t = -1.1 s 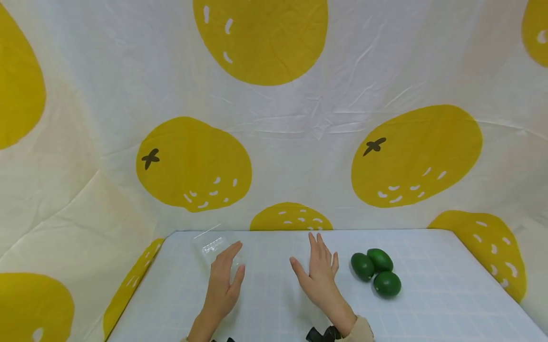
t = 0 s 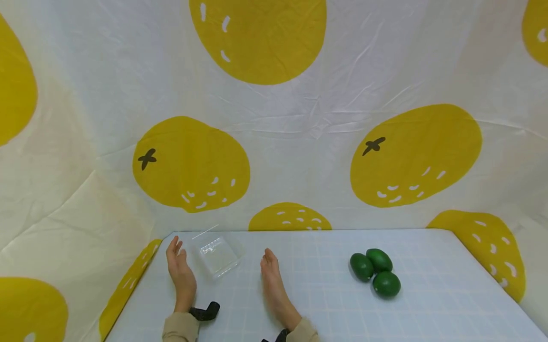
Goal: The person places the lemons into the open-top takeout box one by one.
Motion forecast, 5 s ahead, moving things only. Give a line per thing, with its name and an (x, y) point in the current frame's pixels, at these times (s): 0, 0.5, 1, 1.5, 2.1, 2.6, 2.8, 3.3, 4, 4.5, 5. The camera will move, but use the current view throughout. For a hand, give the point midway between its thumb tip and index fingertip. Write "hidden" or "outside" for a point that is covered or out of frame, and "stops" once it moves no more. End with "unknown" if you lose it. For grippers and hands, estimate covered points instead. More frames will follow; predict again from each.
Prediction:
clear plastic takeout box: (217, 253) (217, 253) (217, 253) (219, 252) (223, 259) (233, 268) (238, 270) (248, 275) (263, 279) (279, 282) (290, 284)
left hand: (175, 246) (180, 243) (185, 237) (187, 239) (189, 244) (202, 249) (206, 253) (218, 258) (231, 262) (250, 268) (262, 276)
right hand: (263, 257) (249, 260) (246, 258) (243, 259) (247, 265) (257, 273) (263, 275) (274, 283) (287, 292) (302, 297) (312, 301)

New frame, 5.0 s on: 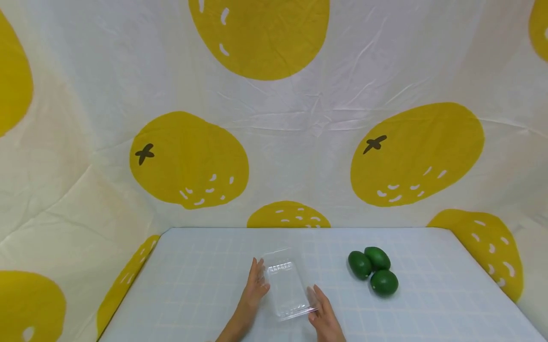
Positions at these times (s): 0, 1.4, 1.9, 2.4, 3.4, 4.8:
left hand: (260, 274) (275, 281) (278, 277) (279, 276) (277, 278) (281, 288)
right hand: (310, 300) (312, 300) (313, 292) (315, 290) (318, 292) (373, 255)

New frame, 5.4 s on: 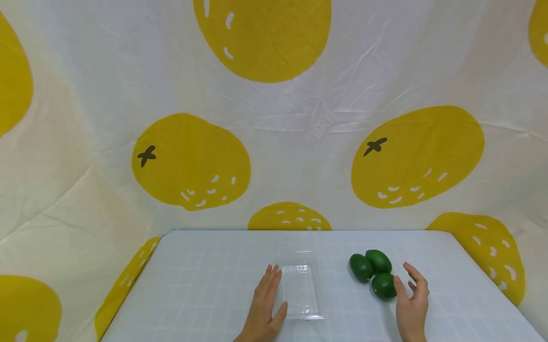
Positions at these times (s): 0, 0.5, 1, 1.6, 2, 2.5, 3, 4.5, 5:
green lemon: (384, 286) (386, 286) (386, 285) (390, 284) (393, 283) (385, 281) (369, 278) (308, 255) (296, 265)
right hand: (405, 272) (391, 279) (384, 283) (390, 282) (394, 279) (383, 279) (368, 277) (303, 253) (288, 265)

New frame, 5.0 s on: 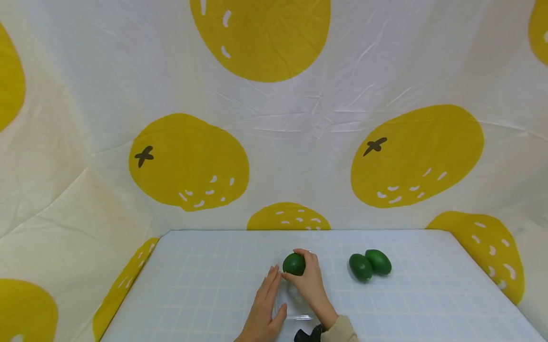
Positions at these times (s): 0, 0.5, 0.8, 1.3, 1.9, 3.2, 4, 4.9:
green lemon: (360, 267) (360, 267) (360, 267) (360, 267) (360, 267) (360, 267) (358, 266) (346, 270)
right hand: (288, 266) (287, 270) (288, 269) (289, 268) (288, 267) (353, 244) (356, 268) (340, 272)

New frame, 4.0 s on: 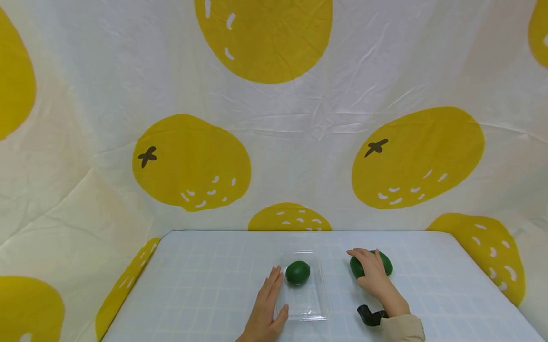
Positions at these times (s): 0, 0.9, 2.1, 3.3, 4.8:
green lemon: (359, 267) (347, 271) (344, 267) (335, 260) (310, 285)
right hand: (357, 268) (341, 272) (339, 268) (329, 259) (304, 290)

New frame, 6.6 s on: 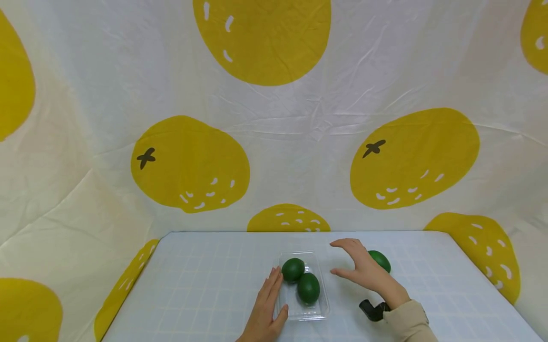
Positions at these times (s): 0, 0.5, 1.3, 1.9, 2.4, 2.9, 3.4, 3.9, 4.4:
green lemon: (379, 262) (379, 262) (376, 264) (376, 268) (375, 266) (365, 259) (346, 257) (320, 265) (296, 286)
right hand: (332, 260) (362, 258) (374, 268) (372, 270) (371, 269) (360, 261) (340, 259) (313, 268) (289, 290)

